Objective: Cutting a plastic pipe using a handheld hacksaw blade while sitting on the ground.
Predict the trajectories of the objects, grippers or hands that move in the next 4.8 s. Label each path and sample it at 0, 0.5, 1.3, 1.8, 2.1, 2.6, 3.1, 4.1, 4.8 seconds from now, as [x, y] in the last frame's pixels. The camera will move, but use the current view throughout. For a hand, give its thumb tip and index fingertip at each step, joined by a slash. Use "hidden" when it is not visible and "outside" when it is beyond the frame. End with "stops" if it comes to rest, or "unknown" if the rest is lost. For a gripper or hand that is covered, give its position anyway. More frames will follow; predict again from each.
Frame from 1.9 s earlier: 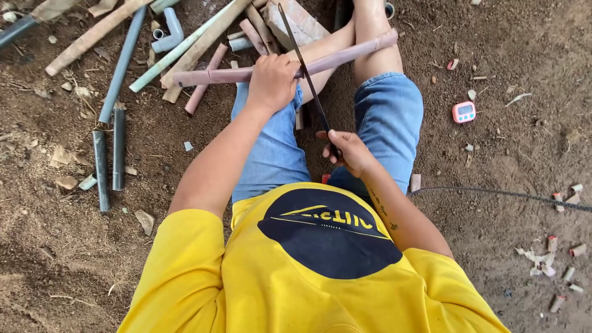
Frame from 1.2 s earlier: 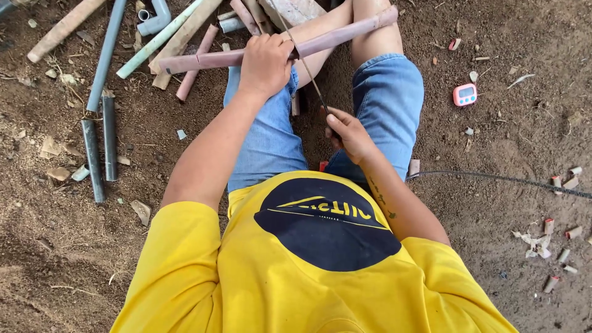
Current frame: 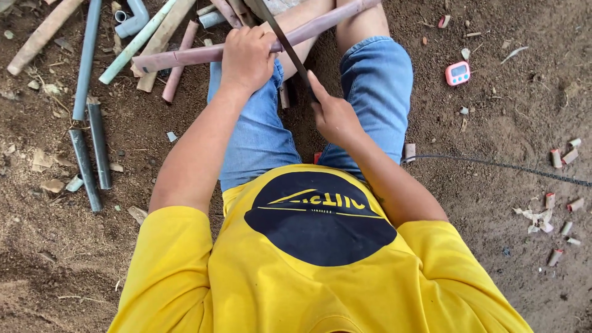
hacksaw blade with dark handle: [288, 48] [288, 46] [283, 39] [280, 39] [285, 47] [292, 52] [291, 54] [290, 61] [276, 43]
right hand: [318, 108]/[313, 72] [318, 108]/[313, 71] [314, 110]/[310, 70] [310, 102]/[304, 69] [314, 109]/[312, 77] [319, 113]/[318, 81] [319, 117]/[318, 85] [314, 124]/[314, 89] [302, 107]/[303, 71]

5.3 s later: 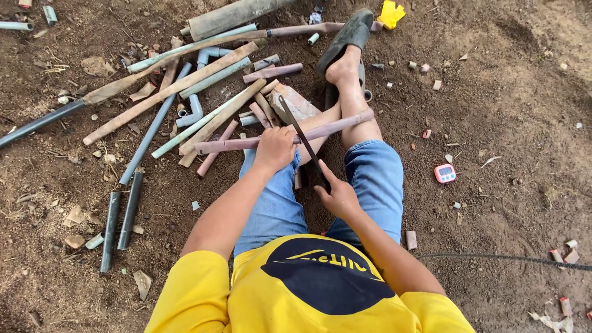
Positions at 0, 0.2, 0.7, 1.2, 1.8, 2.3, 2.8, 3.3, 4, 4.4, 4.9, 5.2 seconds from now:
hacksaw blade with dark handle: [304, 142] [302, 138] [300, 135] [299, 132] [297, 130] [297, 128] [301, 134] [302, 136] [298, 131] [300, 135] [303, 140] [303, 138]
right hand: [319, 187]/[322, 161] [314, 182]/[318, 155] [312, 178]/[315, 151] [311, 176]/[314, 149] [308, 175]/[312, 147] [309, 172]/[311, 145] [312, 176]/[314, 151] [313, 179]/[315, 154] [310, 176]/[313, 149] [313, 179]/[316, 153] stops

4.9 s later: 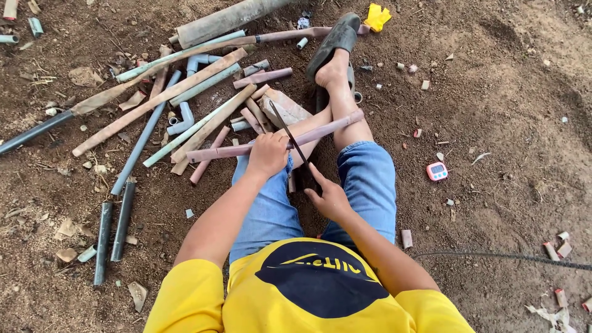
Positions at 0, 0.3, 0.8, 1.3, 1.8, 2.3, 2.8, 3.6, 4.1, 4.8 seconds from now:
right hand: [310, 190]/[312, 164] [306, 188]/[310, 162] [304, 184]/[308, 158] [303, 183]/[306, 156] [302, 184]/[305, 158] [303, 183]/[306, 157] [306, 182]/[309, 158] [311, 189]/[310, 163] [316, 192]/[313, 168] [323, 192]/[325, 175]

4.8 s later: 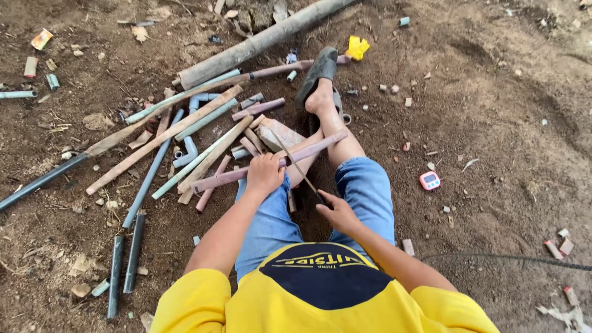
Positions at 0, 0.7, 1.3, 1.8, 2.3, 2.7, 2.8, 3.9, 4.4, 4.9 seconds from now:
hacksaw blade with dark handle: [298, 169] [303, 168] [298, 170] [291, 163] [290, 161] [288, 159] [288, 158] [286, 162] stops
left hand: [283, 168]/[276, 160] [286, 174]/[280, 166] [286, 171]/[282, 162] [285, 169]/[281, 165] [285, 167]/[283, 166] [287, 169]/[285, 169] [287, 169]/[286, 170] [283, 175]/[280, 168] stops
right hand: [317, 207]/[318, 190] [328, 204]/[321, 201] [324, 213]/[319, 193] [316, 201]/[308, 180] [312, 196]/[305, 176] [314, 199]/[307, 179] [312, 197]/[305, 177] [302, 195]/[298, 174] [307, 194]/[304, 175] [308, 194]/[305, 174]

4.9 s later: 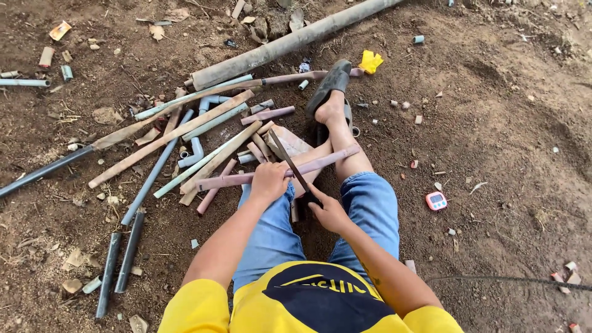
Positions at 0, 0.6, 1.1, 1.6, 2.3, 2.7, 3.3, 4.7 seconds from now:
hacksaw blade with dark handle: [295, 170] [298, 176] [294, 167] [295, 169] [293, 167] [294, 167] [292, 164] [302, 182]
right hand: [313, 202]/[310, 182] [311, 213]/[311, 192] [306, 205]/[307, 183] [308, 206]/[308, 184] [306, 203]/[307, 182] [308, 201]/[308, 180] [306, 197]/[307, 176] [318, 220]/[317, 199]

